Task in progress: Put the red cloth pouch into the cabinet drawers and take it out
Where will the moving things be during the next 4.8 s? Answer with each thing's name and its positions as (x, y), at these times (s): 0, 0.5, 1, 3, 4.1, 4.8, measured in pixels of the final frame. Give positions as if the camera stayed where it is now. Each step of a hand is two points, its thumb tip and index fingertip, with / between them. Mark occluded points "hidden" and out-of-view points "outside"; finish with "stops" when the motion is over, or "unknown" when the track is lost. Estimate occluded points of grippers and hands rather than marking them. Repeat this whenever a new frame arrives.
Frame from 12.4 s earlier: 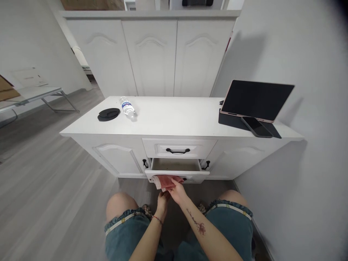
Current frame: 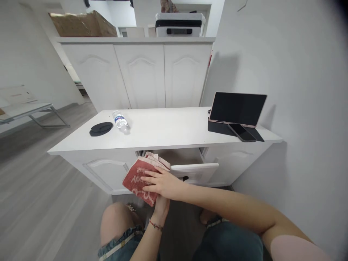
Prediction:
red patterned cloth pouch: (144, 178) (166, 168) (196, 166) (148, 182) (204, 172) (186, 209)
white top drawer with black handle: (175, 174) (173, 171) (172, 169) (174, 169) (173, 168) (172, 164)
left hand: (169, 173)/(174, 170) (170, 178)/(167, 175) (169, 172)/(168, 176) (146, 197)/(145, 198) (169, 174)/(166, 176) (171, 169)/(166, 172)
right hand: (150, 188)/(140, 191) (171, 181)/(165, 177) (200, 177)/(190, 171) (148, 178)/(148, 182) (204, 169)/(204, 167) (189, 204)/(187, 201)

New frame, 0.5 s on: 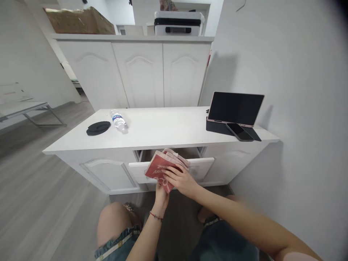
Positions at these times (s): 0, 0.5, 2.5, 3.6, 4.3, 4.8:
red patterned cloth pouch: (165, 168) (195, 166) (146, 181) (202, 171) (184, 208) (181, 221)
white top drawer with black handle: (171, 170) (171, 169) (172, 168) (172, 167) (171, 164) (170, 159)
left hand: (168, 178)/(166, 174) (167, 172)/(166, 176) (144, 197)/(143, 198) (168, 174)/(164, 176) (169, 168)/(165, 172) (168, 163)/(164, 166)
right hand: (170, 181)/(163, 176) (199, 177)/(188, 170) (146, 178)/(147, 182) (202, 169)/(202, 167) (187, 203)/(185, 201) (184, 216)/(181, 213)

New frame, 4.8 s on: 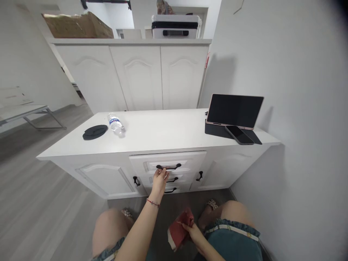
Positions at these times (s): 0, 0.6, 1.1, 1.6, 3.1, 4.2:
red patterned cloth pouch: (180, 229) (179, 233) (180, 233) (179, 233) (192, 220) hidden
white middle drawer with black handle: (170, 178) (170, 178) (170, 178) (170, 178) (169, 193) (169, 217)
left hand: (166, 167)/(162, 171) (166, 165)/(162, 168) (166, 165)/(163, 169) (164, 187)/(161, 187) (168, 197)/(166, 199) (170, 221)/(167, 223)
right hand: (182, 223)/(180, 220) (181, 227)/(179, 223) (181, 227)/(180, 223) (180, 227)/(178, 225) (194, 218)/(194, 217) unknown

